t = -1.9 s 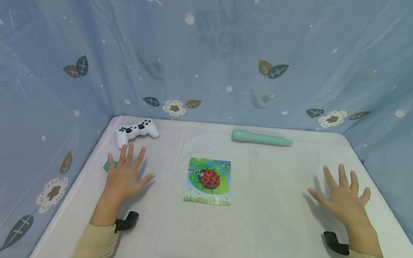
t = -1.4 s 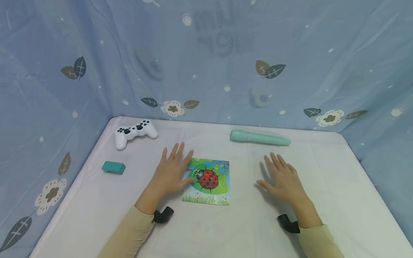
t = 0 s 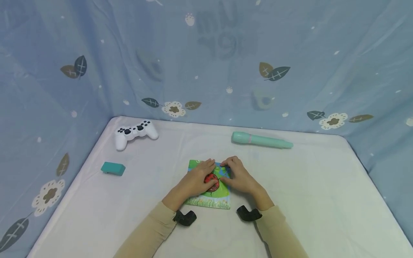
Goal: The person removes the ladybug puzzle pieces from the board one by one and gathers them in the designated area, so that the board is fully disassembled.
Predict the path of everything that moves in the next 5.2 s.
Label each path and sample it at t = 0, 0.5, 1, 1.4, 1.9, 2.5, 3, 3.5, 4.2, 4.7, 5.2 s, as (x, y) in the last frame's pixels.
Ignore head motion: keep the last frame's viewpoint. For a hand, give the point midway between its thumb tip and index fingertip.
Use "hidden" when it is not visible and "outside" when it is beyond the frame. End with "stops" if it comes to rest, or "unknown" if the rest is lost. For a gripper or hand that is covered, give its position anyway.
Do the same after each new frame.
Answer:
blue and green corner puzzle piece: (223, 171) (224, 171) (223, 170) (224, 169) (240, 166) (279, 169) (299, 173) stops
right hand: (221, 173) (223, 172) (224, 170) (227, 169) (243, 165) (283, 168) (304, 172) (303, 173) (290, 166) (245, 168) (218, 170)

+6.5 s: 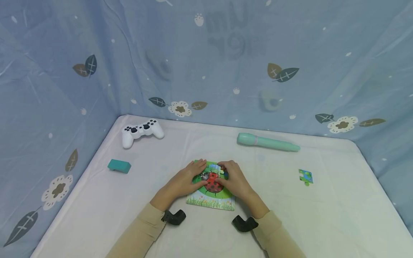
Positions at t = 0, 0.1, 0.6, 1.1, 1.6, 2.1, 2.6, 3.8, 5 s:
blue, green and red edge puzzle piece: (216, 170) (215, 170) (216, 169) (223, 166) (245, 161) (279, 165) (282, 168) stops
right hand: (217, 173) (217, 173) (219, 171) (225, 167) (250, 163) (285, 166) (287, 169) (244, 165) (204, 174)

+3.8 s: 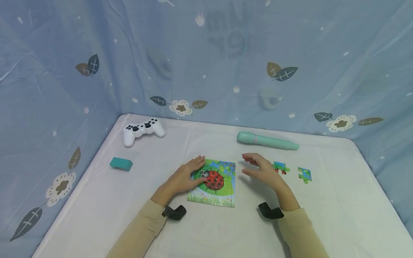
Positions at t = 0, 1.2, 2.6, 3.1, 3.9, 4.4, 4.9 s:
green corner puzzle piece with ladybug eyes: (202, 168) (202, 168) (203, 167) (205, 165) (246, 162) (258, 162) (258, 162)
right hand: (244, 163) (205, 172) (207, 167) (210, 164) (251, 162) (264, 161) (263, 162)

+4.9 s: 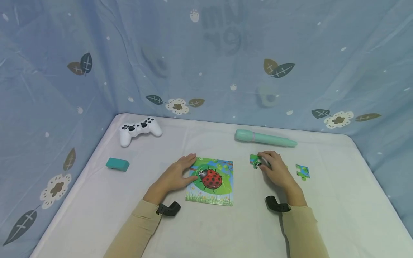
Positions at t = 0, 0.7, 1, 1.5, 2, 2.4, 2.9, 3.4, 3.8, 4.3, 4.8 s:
red and light green edge puzzle piece: (223, 181) (223, 181) (223, 181) (223, 181) (223, 181) (223, 181) (223, 180) (223, 179) (230, 173) (259, 170) (298, 183)
left hand: (197, 168) (199, 169) (211, 182) (215, 187) stops
right hand: (261, 160) (240, 169) (232, 177) (228, 182) (228, 183) (228, 182) (227, 181) (227, 182) (236, 175) (266, 173) (305, 184)

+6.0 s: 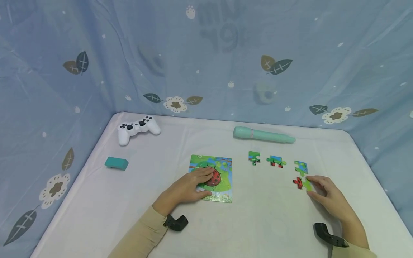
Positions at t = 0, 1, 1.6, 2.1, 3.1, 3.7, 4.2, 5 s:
red black-spotted puzzle piece: (212, 177) (212, 177) (212, 177) (210, 176) (210, 175) (222, 169) (259, 174) (278, 179)
left hand: (213, 185) (206, 183) (203, 184) stops
right hand: (310, 185) (272, 177) (216, 176) (210, 176) (211, 174) (225, 168) (261, 172) (281, 178)

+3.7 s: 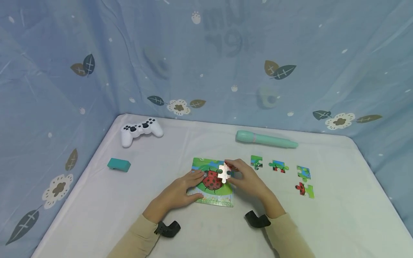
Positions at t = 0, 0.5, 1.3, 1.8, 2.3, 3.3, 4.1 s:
red black-spotted puzzle piece: (224, 173) (261, 178) (281, 183) stops
right hand: (227, 171) (264, 176) (284, 183) (284, 182) (263, 181) (205, 180) (204, 181)

